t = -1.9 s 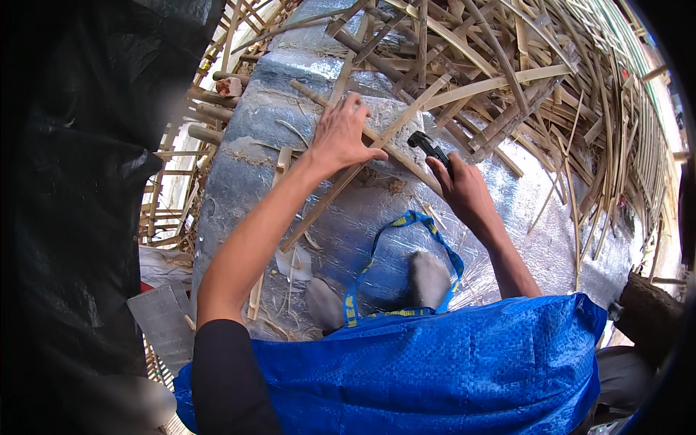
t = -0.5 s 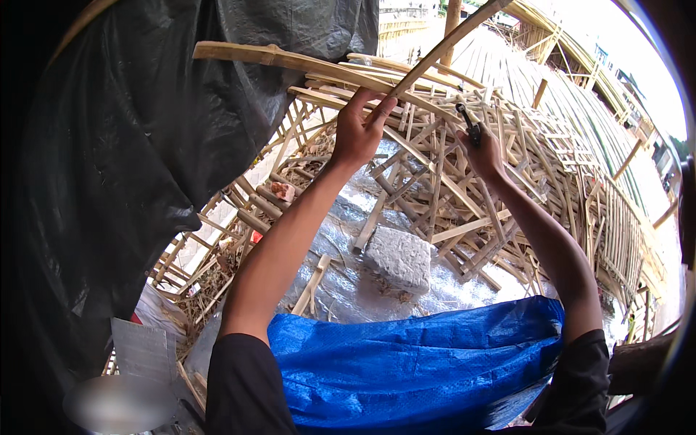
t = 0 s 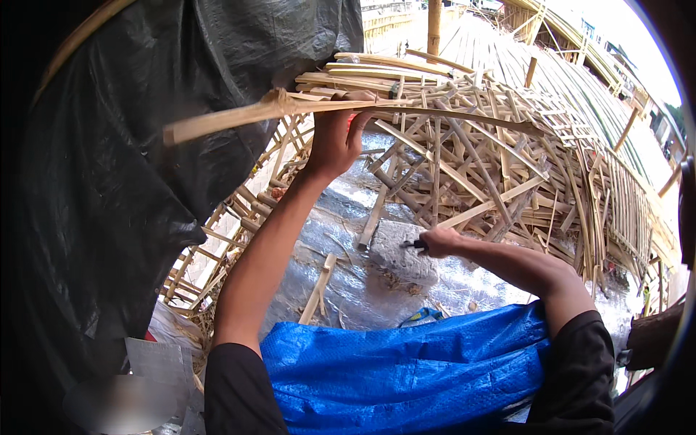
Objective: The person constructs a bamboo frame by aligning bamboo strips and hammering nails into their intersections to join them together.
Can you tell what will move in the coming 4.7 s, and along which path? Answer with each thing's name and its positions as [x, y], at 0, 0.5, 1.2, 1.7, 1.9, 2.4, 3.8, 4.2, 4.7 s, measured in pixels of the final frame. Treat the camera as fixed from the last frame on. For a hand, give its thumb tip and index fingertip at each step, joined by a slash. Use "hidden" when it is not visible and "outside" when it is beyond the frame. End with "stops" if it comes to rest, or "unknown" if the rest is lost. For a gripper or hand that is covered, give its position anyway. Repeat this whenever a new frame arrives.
crossed pair of bamboo strips: [370, 107] [351, 143] [401, 225] [397, 251] [396, 252] [402, 249] [404, 254] [401, 251] [392, 139]
black claw hammer: [419, 245] [443, 234] [451, 251] [448, 255] [430, 242] hidden [419, 246] [441, 251] [455, 282]
left hand: [369, 112]/[371, 101] [345, 135]/[367, 145] [404, 223]/[415, 223] [396, 255]/[387, 275] [395, 258]/[385, 276] [401, 255]/[389, 272] [402, 260]/[388, 278] [396, 256]/[383, 274] [385, 152]/[379, 181]
right hand: [420, 256]/[426, 245] [446, 248]/[451, 242] [441, 270]/[448, 267] [438, 268]/[450, 271] [425, 254]/[437, 253] [404, 202]/[409, 208] [423, 255]/[435, 257] [438, 257]/[454, 259] [482, 258]/[482, 246]

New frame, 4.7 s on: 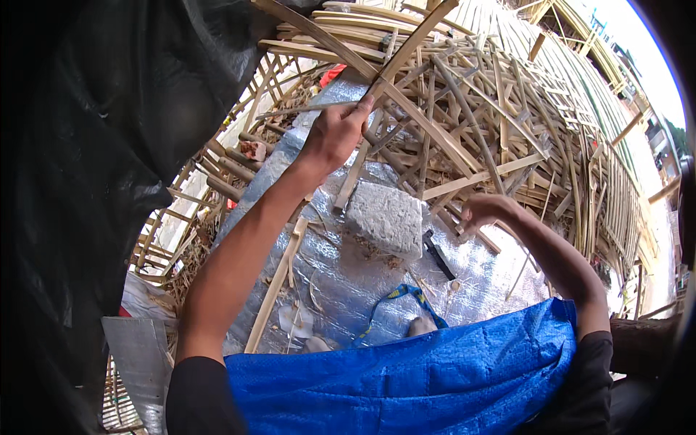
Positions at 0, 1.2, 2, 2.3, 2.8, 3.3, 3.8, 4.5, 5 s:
crossed pair of bamboo strips: [381, 83] [418, 65] [372, 89] [373, 94] [390, 104] [393, 119] [373, 132] [367, 141] [306, 139]
wide bamboo slat: [276, 283] [276, 283] [276, 283] [276, 283] [276, 283] [276, 283] [259, 281] [270, 272] [270, 272]
left hand: [371, 97]/[360, 131] [389, 72]/[370, 59] [350, 109]/[339, 108] [344, 113]/[334, 114] [340, 114]/[323, 108] [287, 245]/[268, 237] [272, 248]/[260, 247] [355, 161]/[340, 133] [299, 155]/[283, 164]
right hand: [469, 231]/[470, 217] [420, 67]/[406, 79] [393, 115]/[403, 141] [389, 125]/[408, 154] [401, 133]/[408, 162] [394, 150]/[402, 173] [381, 159]/[390, 178] [376, 188]/[380, 199] [467, 179]/[462, 167]

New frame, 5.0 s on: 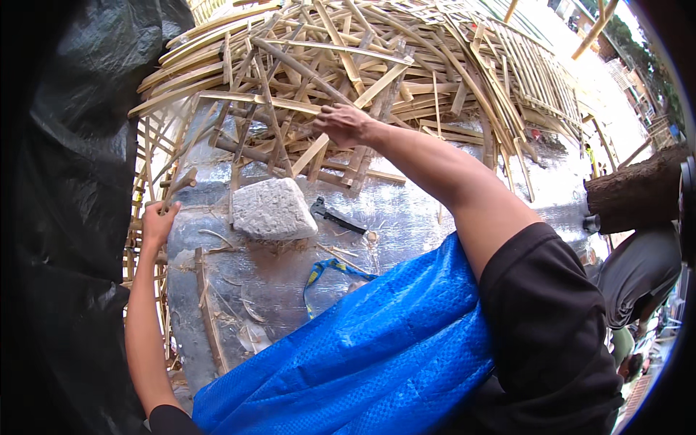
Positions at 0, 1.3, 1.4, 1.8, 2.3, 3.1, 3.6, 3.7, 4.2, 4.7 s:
crossed pair of bamboo strips: [174, 188] [148, 203] [156, 192] [157, 180] [206, 151] [188, 170] [178, 165] stops
thin bamboo strip: hidden [498, 110] [498, 110] [456, 74] [232, 76] [244, 87] [240, 85] [241, 82] [248, 85] [251, 85]
left hand: [175, 205]/[169, 220] [141, 206]/[139, 226] [141, 207]/[138, 227] [147, 189]/[151, 202] [193, 160]/[188, 160] [181, 172]/[174, 171] [169, 168]/[163, 171] [168, 169]/[160, 174] stops
right hand: [330, 134]/[320, 124] [478, 154]/[485, 142] [484, 156]/[488, 145] [441, 65]/[431, 57] [194, 45]/[193, 45] [210, 70]/[208, 64] [209, 76]/[206, 66] [212, 75]/[209, 64] [218, 72]/[209, 55] [218, 71]/[211, 52]

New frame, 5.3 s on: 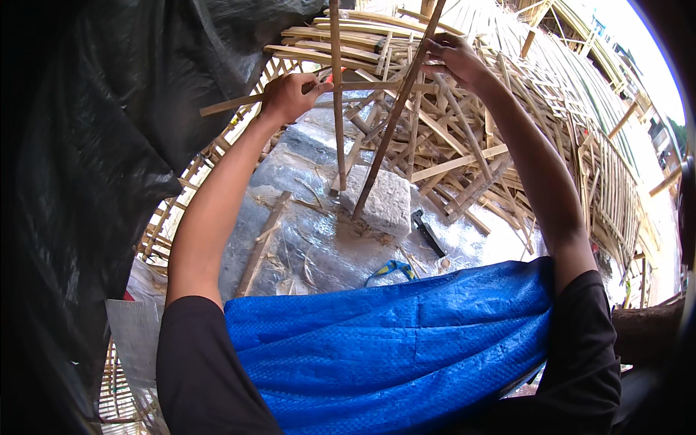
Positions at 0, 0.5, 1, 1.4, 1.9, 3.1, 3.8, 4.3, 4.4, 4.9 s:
crossed pair of bamboo strips: [337, 86] [321, 51] [307, 47] [324, 50] [323, 47] [332, 54] [337, 56] stops
thin bamboo strip: [403, 96] [396, 88] [407, 79] [410, 76] [414, 90] [385, 88] [367, 120] [365, 113] stops
left hand: [331, 88]/[315, 90] [325, 69]/[328, 73] [321, 64]/[324, 63] [336, 69]/[339, 70] [335, 65]/[338, 68] [342, 74]/[345, 76] [338, 66]/[343, 78] [359, 62]/[351, 64] [361, 63]/[353, 64] [347, 52]/[346, 64]
right hand: [424, 42]/[421, 43] [415, 39]/[416, 38] [430, 29]/[429, 25] [440, 22]/[443, 20] [435, 50]/[434, 43] [377, 66]/[373, 62] [357, 98]/[355, 97] [363, 88]/[357, 96] [361, 90]/[358, 97] [358, 98]/[357, 93]

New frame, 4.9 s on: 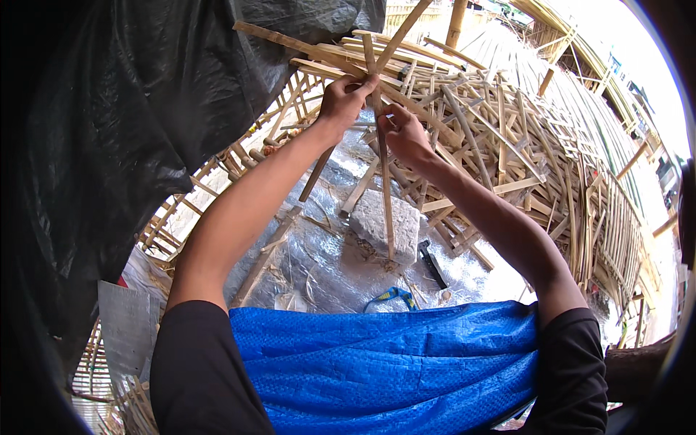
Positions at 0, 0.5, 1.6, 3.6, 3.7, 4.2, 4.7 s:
crossed pair of bamboo strips: [370, 79] [367, 78] [366, 80] [306, 66] [299, 68] [319, 56] [293, 89]
thin bamboo strip: [383, 141] [376, 139] [376, 144] [336, 134] [332, 138] [342, 126] [265, 135]
left hand: [377, 77]/[374, 89] [374, 72]/[369, 88] [372, 73]/[370, 89] [320, 66]/[313, 71] [313, 69]/[308, 74] [332, 62]/[328, 62] [301, 101]/[299, 88]
right hand: [382, 123]/[382, 119] [374, 120]/[376, 125] [364, 126]/[373, 130] [391, 151]/[391, 151] [395, 141]/[396, 142] [458, 78]/[457, 78] [525, 117]/[526, 110]

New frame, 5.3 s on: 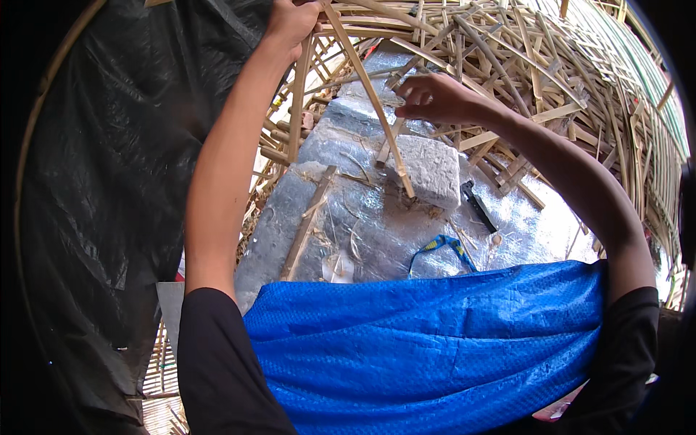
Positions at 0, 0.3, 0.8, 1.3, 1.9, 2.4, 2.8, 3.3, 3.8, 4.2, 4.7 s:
crossed pair of bamboo strips: [311, 9] outside [334, 59] [316, 183] [333, 193] stops
black claw hammer: [478, 207] [478, 207] [478, 207] [478, 207] [478, 207] [475, 205] [485, 180] [455, 173] [457, 114] [445, 178] [451, 171]
thin bamboo strip: [364, 78] [393, 82] [438, 96] [405, 76] [401, 110] [397, 108] [407, 94] [409, 99] [412, 103] [403, 106] [408, 100]
left hand: outside/[318, 0] outside [308, 46]/[331, 64] [319, 144]/[314, 166] [393, 65]/[394, 66] [378, 8]/[380, 33] outside/[393, 23] [373, 0]/[380, 16] outside/[382, 6] [350, 8]/[368, 19] [362, 2]/[378, 15]
right hand: [396, 113]/[397, 99] [373, 68]/[382, 55] [417, 51]/[418, 47] [420, 49]/[418, 43] [458, 75]/[468, 68] [480, 220]/[494, 206] [484, 173]/[492, 188] [458, 192]/[469, 198] [465, 126]/[471, 131] [452, 189]/[461, 202] [456, 181]/[460, 190]

